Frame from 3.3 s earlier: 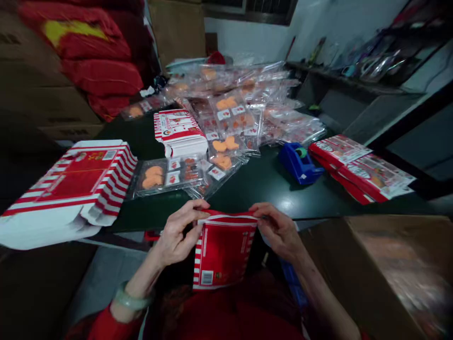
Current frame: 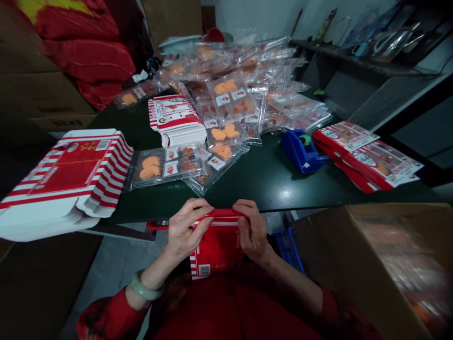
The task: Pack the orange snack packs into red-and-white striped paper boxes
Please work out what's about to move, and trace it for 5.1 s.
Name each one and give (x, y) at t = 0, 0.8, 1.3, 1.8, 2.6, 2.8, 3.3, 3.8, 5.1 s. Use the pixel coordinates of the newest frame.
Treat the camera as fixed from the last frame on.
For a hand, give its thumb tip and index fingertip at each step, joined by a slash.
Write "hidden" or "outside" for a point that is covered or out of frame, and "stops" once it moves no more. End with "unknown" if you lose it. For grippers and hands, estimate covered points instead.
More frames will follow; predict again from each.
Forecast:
red-and-white striped paper box: (219, 245) (230, 236) (228, 235) (231, 235) (248, 241) (252, 245) (255, 241) (253, 241) (239, 239)
left hand: (210, 216)/(216, 213) (222, 210)/(228, 210) (217, 211)/(224, 210) (221, 211)/(228, 208) (241, 221)/(246, 221) (247, 227)/(252, 227) (249, 229)/(256, 226) (249, 231)/(255, 230) (238, 223)/(250, 221)
right hand: (244, 219)/(234, 209) (326, 142)/(323, 145) (315, 143)/(313, 146) (326, 154)/(322, 155) (273, 222)/(276, 236) (271, 225)/(275, 238) (268, 223)/(277, 239) (263, 227)/(266, 243) (246, 227)/(247, 246)

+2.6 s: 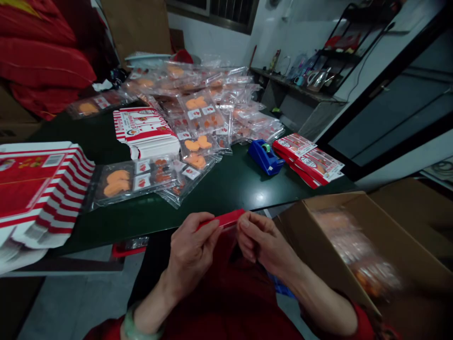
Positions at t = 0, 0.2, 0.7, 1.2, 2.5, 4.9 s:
red-and-white striped paper box: (224, 243) (228, 246) (230, 242) (229, 242) (216, 244) (173, 223)
left hand: (217, 225)/(221, 225) (222, 230)/(227, 230) (225, 231)/(230, 228) (224, 234)/(230, 232) (215, 228)/(225, 225) (162, 243)/(172, 203)
right hand: (243, 221)/(247, 234) (241, 224)/(247, 236) (239, 222)/(249, 237) (235, 227)/(240, 243) (222, 231)/(225, 250) unknown

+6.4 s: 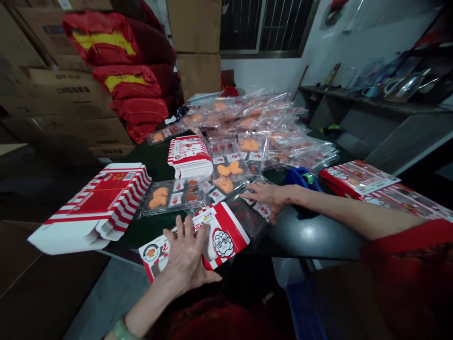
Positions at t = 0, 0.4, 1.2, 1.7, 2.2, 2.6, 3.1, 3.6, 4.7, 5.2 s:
red-and-white striped paper box: (196, 246) (184, 258) (174, 263) (182, 283) (189, 268) (183, 280) (189, 306) (196, 336) outside outside
clear orange snack pack: (253, 208) (266, 223) (271, 240) (272, 231) (275, 227) (272, 232) outside hidden outside outside
left hand: (213, 280)/(204, 225) (196, 265)/(195, 217) (178, 277)/(192, 219) (183, 301)/(199, 229) (191, 295)/(197, 220) (189, 300)/(191, 221) unknown
right hand: (273, 227)/(240, 196) (271, 247)/(244, 204) (275, 255)/(249, 215) (257, 244)/(254, 198) (264, 238)/(260, 195) (269, 249)/(252, 209) outside/(251, 275) outside/(259, 302) outside/(246, 314) outside/(248, 329)

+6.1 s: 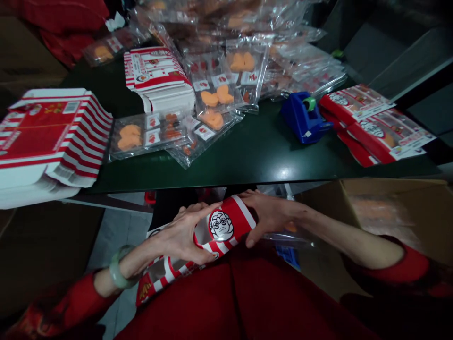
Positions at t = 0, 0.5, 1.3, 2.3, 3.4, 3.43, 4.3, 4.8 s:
red-and-white striped paper box: (195, 246) (207, 234) (225, 209) (188, 235) (188, 231) (187, 231) (190, 231) (199, 231)
clear orange snack pack: (268, 228) (279, 222) (243, 169) (181, 193) (190, 222) (189, 223) (186, 226) (197, 227)
left hand: (212, 256)/(225, 206) (215, 252)/(226, 202) (235, 227)/(195, 171) (169, 208)/(162, 185) (173, 233)/(181, 227) (172, 234)/(180, 225) (186, 244)/(196, 228) (186, 241)/(191, 233)
right hand: (245, 250)/(228, 216) (314, 209)/(309, 195) (246, 188)/(244, 159) (201, 197)/(200, 208) (220, 225)/(211, 224) (219, 224)/(213, 225) unknown

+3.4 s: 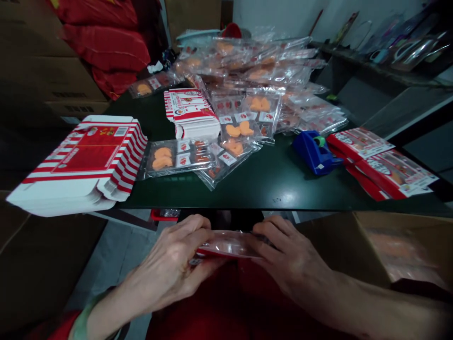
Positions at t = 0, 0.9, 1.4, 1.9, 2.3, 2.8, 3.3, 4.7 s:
red-and-white striped paper box: (225, 251) (225, 251) (230, 253) (237, 255) (222, 249) (223, 262) (233, 251) (211, 256)
left hand: (214, 252)/(220, 245) (224, 265)/(230, 250) (221, 262)/(224, 254) (235, 264)/(238, 256) (203, 252)/(211, 249) (206, 270)/(219, 259) (215, 262)/(196, 225) (222, 268)/(204, 249)

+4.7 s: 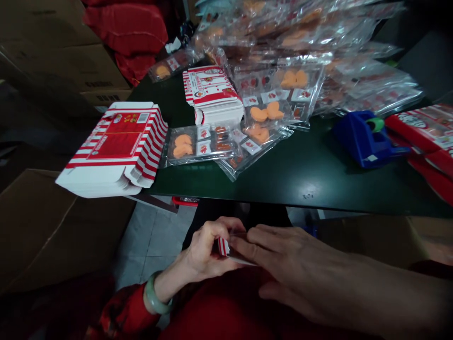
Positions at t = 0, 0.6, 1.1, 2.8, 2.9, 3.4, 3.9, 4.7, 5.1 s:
red-and-white striped paper box: (234, 251) (244, 252) (254, 239) (274, 238) (273, 240) (261, 231) (257, 224) (244, 219) (249, 220)
clear orange snack pack: hidden hidden (256, 234) (289, 212) (283, 217) (267, 215) (259, 204) hidden hidden
left hand: (246, 266)/(227, 245) (252, 263)/(250, 234) (237, 242)/(223, 226) (268, 199)/(272, 195) (251, 206)/(253, 187) (249, 214)/(257, 216) (235, 199)/(226, 186) (243, 220)/(233, 212) (243, 214)/(246, 210)
right hand: (255, 292)/(226, 252) (264, 289)/(255, 272) (308, 269)/(299, 247) (307, 208)/(316, 217) (296, 206)/(302, 216) (277, 212)/(278, 208) (287, 209)/(297, 201) (247, 219)/(245, 215) (262, 218)/(241, 208)

